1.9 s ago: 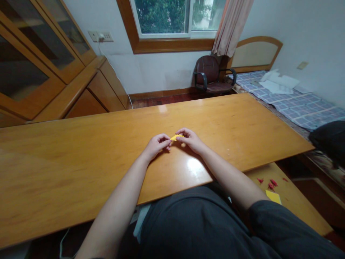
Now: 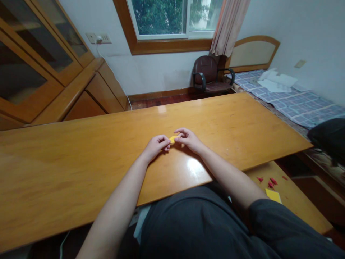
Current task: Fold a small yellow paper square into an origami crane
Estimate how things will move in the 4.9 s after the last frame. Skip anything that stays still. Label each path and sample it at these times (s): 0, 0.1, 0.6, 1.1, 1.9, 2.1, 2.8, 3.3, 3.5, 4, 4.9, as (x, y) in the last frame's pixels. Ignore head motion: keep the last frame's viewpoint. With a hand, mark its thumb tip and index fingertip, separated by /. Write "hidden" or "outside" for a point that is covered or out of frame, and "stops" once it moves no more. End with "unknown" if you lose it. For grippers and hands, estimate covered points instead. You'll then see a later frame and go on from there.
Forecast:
right hand: (175, 140)/(175, 134) (175, 139)/(175, 133) (176, 137)/(176, 133) (178, 136)/(178, 135) (175, 136)/(175, 136) (175, 138)/(175, 135) (173, 143)/(173, 141) (173, 143)/(173, 141) (173, 143)/(172, 141) (173, 143)/(172, 143) (175, 140)/(174, 140)

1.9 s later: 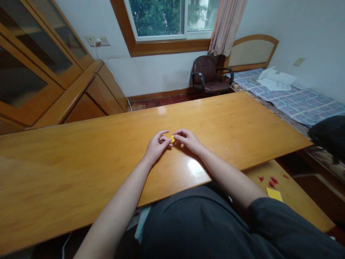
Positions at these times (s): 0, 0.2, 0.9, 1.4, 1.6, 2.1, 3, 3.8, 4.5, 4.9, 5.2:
left hand: (172, 140)/(169, 133) (175, 143)/(172, 134) (170, 141)/(168, 131) (169, 141)/(169, 133) (169, 142)/(169, 134) (170, 144)/(170, 135) (171, 142)/(170, 141) stops
right hand: (175, 137)/(175, 136) (175, 138)/(175, 136) (173, 143)/(173, 141) (173, 143)/(172, 141) (172, 144)/(172, 142) (173, 143)/(172, 144) (175, 140)/(173, 140) (174, 138)/(174, 140) (175, 136)/(175, 139) (175, 136)/(175, 137) (175, 136)/(176, 136)

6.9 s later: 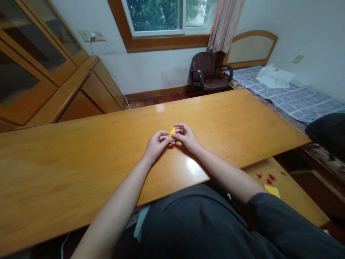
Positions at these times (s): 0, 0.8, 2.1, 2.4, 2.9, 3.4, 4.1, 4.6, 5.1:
right hand: (173, 136)/(175, 127) (174, 138)/(174, 138) (172, 138)/(173, 138) (173, 137)/(174, 136) (173, 137)/(174, 136) (173, 136)/(175, 135) (172, 138)/(174, 136) (173, 137)/(175, 136) (174, 135)/(176, 134)

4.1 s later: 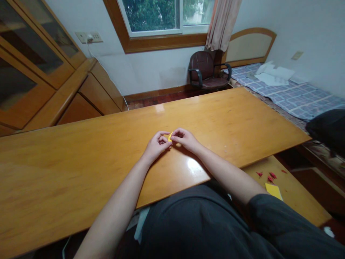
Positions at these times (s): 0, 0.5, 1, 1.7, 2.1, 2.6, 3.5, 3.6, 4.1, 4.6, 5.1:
left hand: (173, 143)/(169, 136) (173, 143)/(169, 136) (171, 143)/(169, 135) (175, 142)/(171, 146) (173, 142)/(169, 145) (172, 141)/(169, 144) (172, 141)/(169, 144) (172, 142)/(169, 144) (170, 140)/(168, 142) (172, 141)/(170, 144) (173, 141)/(170, 144)

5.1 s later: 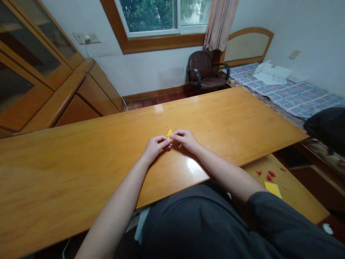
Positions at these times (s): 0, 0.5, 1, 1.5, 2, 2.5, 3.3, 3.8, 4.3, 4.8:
right hand: (170, 137)/(172, 139) (172, 132)/(173, 137) (171, 135)/(172, 139) (172, 134)/(173, 138) (174, 132)/(175, 136) (174, 132)/(174, 137) (171, 134)/(173, 138) (171, 136)/(172, 140) (174, 131)/(173, 135) (170, 136)/(172, 138)

